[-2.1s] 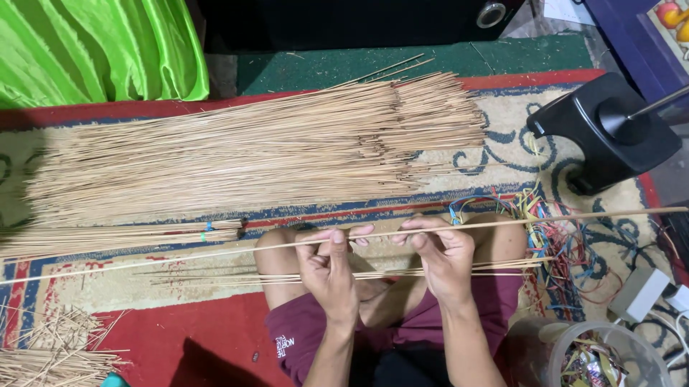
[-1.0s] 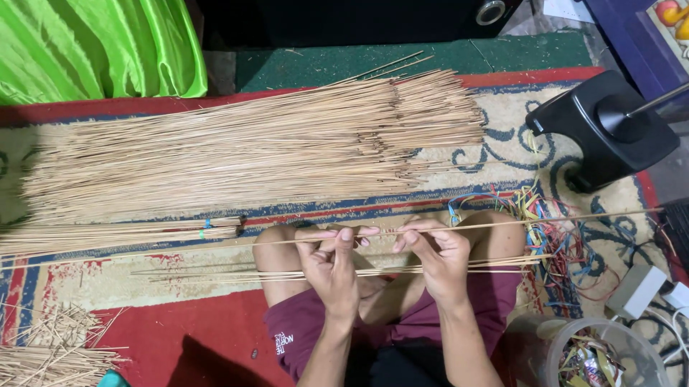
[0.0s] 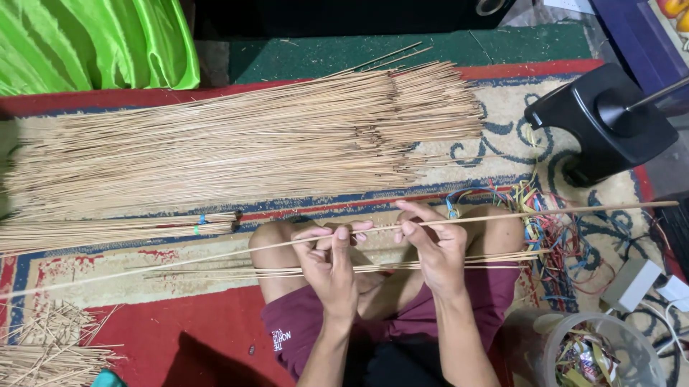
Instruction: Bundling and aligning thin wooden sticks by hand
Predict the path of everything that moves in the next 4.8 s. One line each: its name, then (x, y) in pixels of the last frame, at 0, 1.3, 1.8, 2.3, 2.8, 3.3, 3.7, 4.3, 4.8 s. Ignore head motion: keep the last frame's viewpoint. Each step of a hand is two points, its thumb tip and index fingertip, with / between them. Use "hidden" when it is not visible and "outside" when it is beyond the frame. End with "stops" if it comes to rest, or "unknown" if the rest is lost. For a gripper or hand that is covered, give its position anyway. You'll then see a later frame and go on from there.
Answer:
long thin wooden stick: (334, 236) (299, 246) (301, 234) (288, 231) (288, 234) (280, 242) (282, 232) (266, 237) (275, 239)
left hand: (346, 226)/(332, 229) (368, 234)/(346, 227) (348, 228)/(329, 231) (337, 226)/(331, 215) (337, 231)/(332, 221) (346, 233)/(340, 227) (320, 230)/(318, 227) (319, 234)/(315, 226) (345, 233)/(339, 227)
right hand: (404, 225)/(400, 207) (406, 223)/(401, 214) (416, 228)/(413, 205) (416, 218)/(408, 213) (412, 223)/(406, 215) (413, 222)/(406, 210) (400, 239)/(393, 244) (420, 235)/(393, 225) (438, 219)/(418, 230)

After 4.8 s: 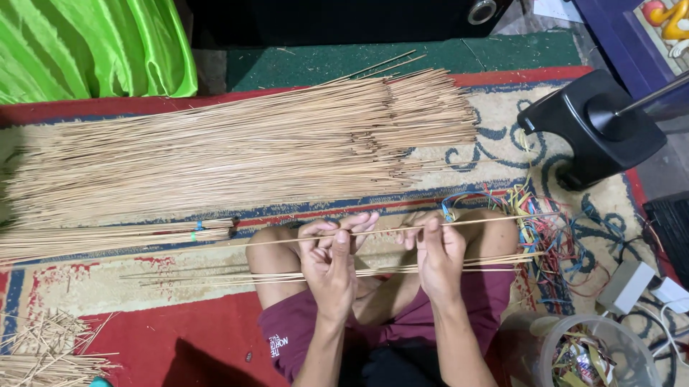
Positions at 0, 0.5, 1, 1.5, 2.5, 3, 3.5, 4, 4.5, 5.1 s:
long thin wooden stick: (271, 242) (260, 244) (279, 248) (293, 256) (300, 256) (289, 254) (288, 265) (294, 260) (323, 255) (311, 239)
left hand: (341, 235)/(334, 229) (342, 237)/(328, 233) (348, 241)/(339, 240) (362, 241)/(355, 243) (355, 246)/(370, 244) (350, 244)/(355, 242) (361, 245)/(367, 247) (344, 250)/(352, 248) (335, 252)/(347, 248) (336, 239)/(353, 236)
right hand: (431, 221)/(412, 232) (419, 231)/(403, 231) (438, 229)/(435, 232) (426, 229)/(442, 226) (388, 242)/(402, 232) (391, 239)/(392, 233) (395, 237)/(397, 233) (375, 247)/(371, 242) (366, 257)/(367, 253) (404, 236)/(396, 228)

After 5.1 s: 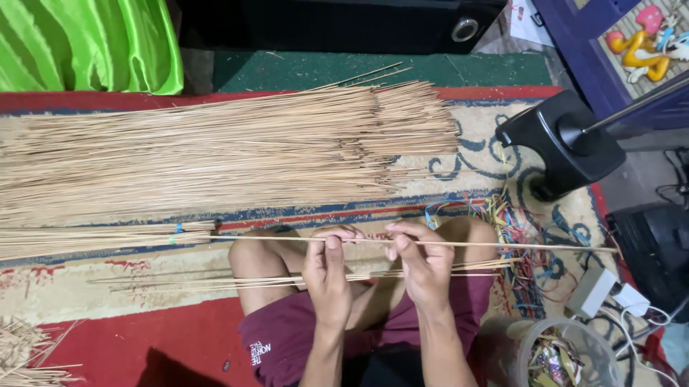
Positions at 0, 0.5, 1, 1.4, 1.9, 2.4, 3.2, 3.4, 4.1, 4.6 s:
long thin wooden stick: (307, 239) (290, 240) (287, 243) (289, 239) (265, 237) (255, 248) (236, 248) (242, 243) (238, 254) (231, 246)
left hand: (333, 239)/(349, 236) (307, 241)/(324, 241) (316, 241)/(332, 241) (330, 236)/(340, 233) (339, 232)/(349, 229) (337, 236)/(344, 238) (342, 235)/(339, 234) (349, 232)/(345, 230) (354, 242)/(349, 242) (345, 245)/(340, 245)
right hand: (399, 238)/(390, 230) (428, 230)/(421, 221) (407, 243)/(405, 237) (417, 229)/(416, 224) (435, 224)/(426, 215) (428, 228)/(414, 233) (425, 225)/(414, 229) (436, 222)/(421, 224) (432, 232)/(422, 236) (403, 266)/(406, 241)

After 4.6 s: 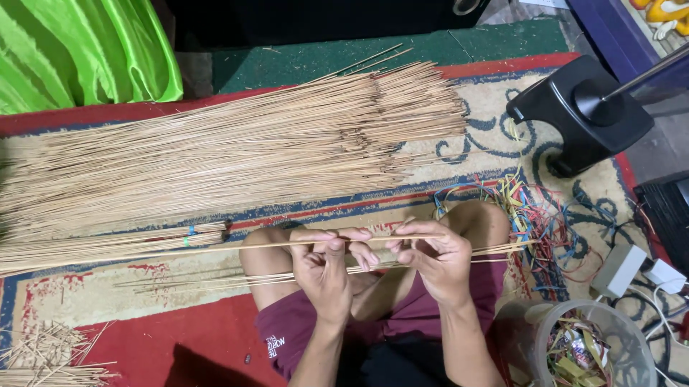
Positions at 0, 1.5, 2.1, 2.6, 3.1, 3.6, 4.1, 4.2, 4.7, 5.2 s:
long thin wooden stick: (222, 248) (210, 256) (211, 245) (210, 249) (206, 251) (204, 270) (203, 262) (203, 261) (206, 240) (208, 264)
left hand: (334, 240)/(330, 240) (327, 233)/(343, 228) (325, 223)/(337, 221) (333, 232)/(330, 231) (326, 233)/(326, 233) (328, 234)/(328, 233) (327, 232)/(324, 232) (326, 232)/(323, 232) (323, 226)/(323, 225) (333, 228)/(328, 229)
right hand: (398, 257)/(400, 231) (378, 251)/(375, 258) (424, 217)/(410, 208) (455, 226)/(407, 222) (395, 233)/(400, 219) (404, 214)/(398, 220) (395, 229)/(388, 259) (404, 227)/(396, 250) (389, 233)/(382, 236) (408, 210)/(398, 215)

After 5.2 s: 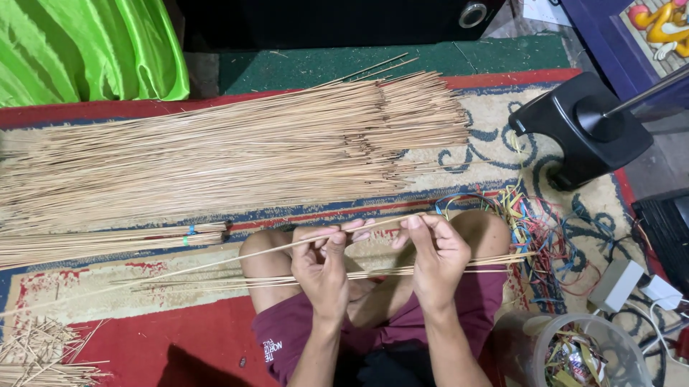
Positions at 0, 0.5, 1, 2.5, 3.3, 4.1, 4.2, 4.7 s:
long thin wooden stick: (213, 264) (214, 256) (212, 248) (211, 224) (196, 223) (197, 215) (195, 218) (182, 228)
right hand: (414, 217)/(404, 222) (409, 219)/(419, 195) (386, 237)/(395, 227) (413, 240)/(410, 232) (407, 230)/(404, 224) (389, 223)/(389, 219) (388, 215)/(389, 217) (401, 189)/(401, 193)

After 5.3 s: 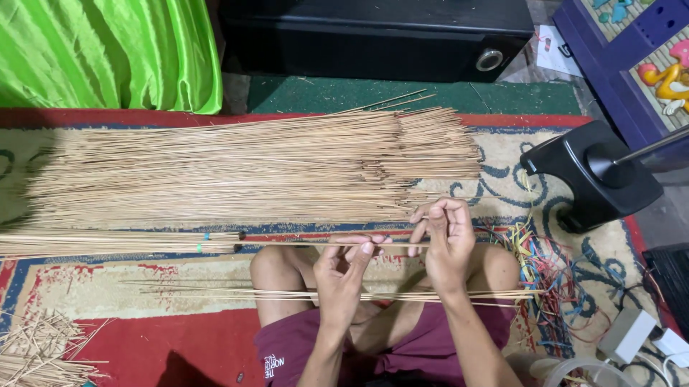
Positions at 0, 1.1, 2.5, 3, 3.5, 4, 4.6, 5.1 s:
long thin wooden stick: (215, 242) (212, 250) (255, 265) (254, 226) (260, 241) (243, 259) (244, 257) (238, 259)
left hand: (370, 244)/(371, 242) (307, 225)/(314, 228) (301, 229)/(313, 220) (317, 221)/(289, 206) (302, 231)/(324, 236) (364, 246)/(373, 250) (354, 246)/(362, 253) (353, 250)/(360, 255)
right hand: (434, 209)/(433, 211) (430, 240)/(437, 228) (417, 233)/(406, 237) (436, 229)/(428, 232) (459, 227)/(435, 218) (425, 246)/(408, 245) (427, 253)/(411, 259) (432, 249)/(413, 256)

